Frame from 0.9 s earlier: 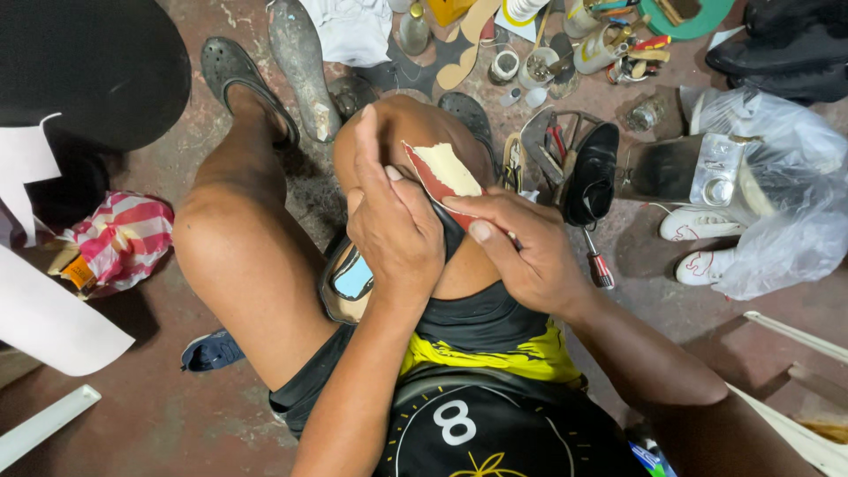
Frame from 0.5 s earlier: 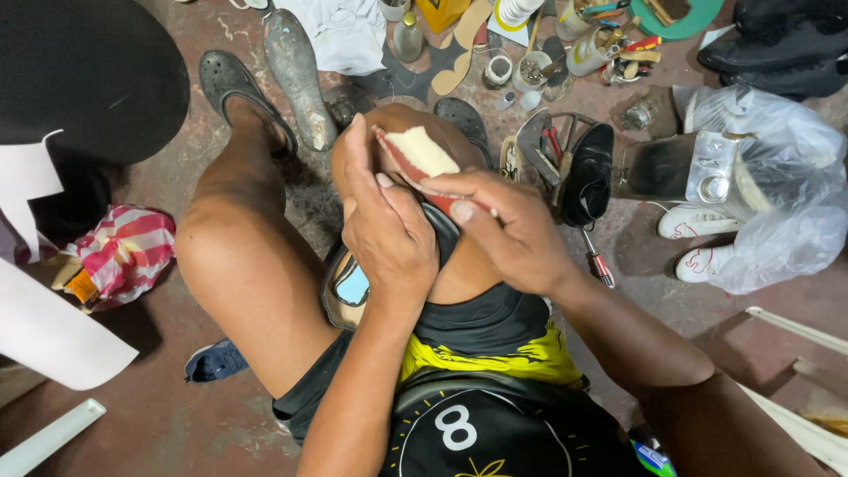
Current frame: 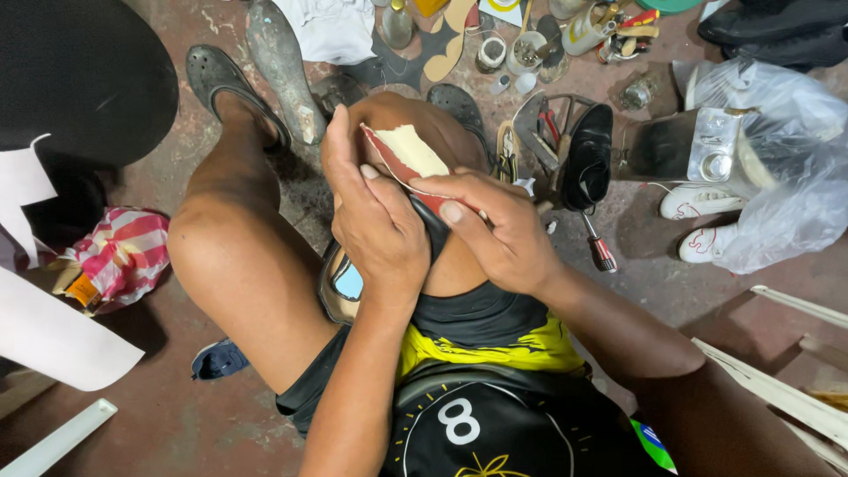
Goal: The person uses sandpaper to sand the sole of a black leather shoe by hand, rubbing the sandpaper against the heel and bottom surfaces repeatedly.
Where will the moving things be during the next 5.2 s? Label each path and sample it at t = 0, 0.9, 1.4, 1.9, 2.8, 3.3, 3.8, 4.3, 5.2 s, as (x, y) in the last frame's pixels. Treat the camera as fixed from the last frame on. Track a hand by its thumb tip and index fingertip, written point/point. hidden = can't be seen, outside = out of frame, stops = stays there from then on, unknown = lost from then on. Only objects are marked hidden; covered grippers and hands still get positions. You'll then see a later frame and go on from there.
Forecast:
red sandpaper piece: (415, 166) (410, 165) (432, 183) (413, 166) (411, 169) (380, 171) (394, 188) (372, 170) (384, 175)
black leather shoe: (379, 257) (377, 258) (374, 261) (374, 258) (389, 255) (392, 266) (394, 270) (392, 264) (398, 263)
left hand: (367, 170)/(336, 118) (365, 171)/(338, 113) (367, 174)/(341, 115) (366, 172)/(339, 120) (305, 186)/(372, 165) (328, 163)/(373, 188) (335, 166)/(372, 192) (325, 170)/(370, 178) (332, 169)/(377, 179)
right hand: (454, 216)/(429, 194) (450, 219)/(425, 195) (448, 207)/(423, 178) (451, 217)/(428, 195) (441, 218)/(418, 171) (410, 227)/(392, 187) (414, 230)/(391, 189) (418, 234)/(395, 198) (419, 232)/(397, 195)

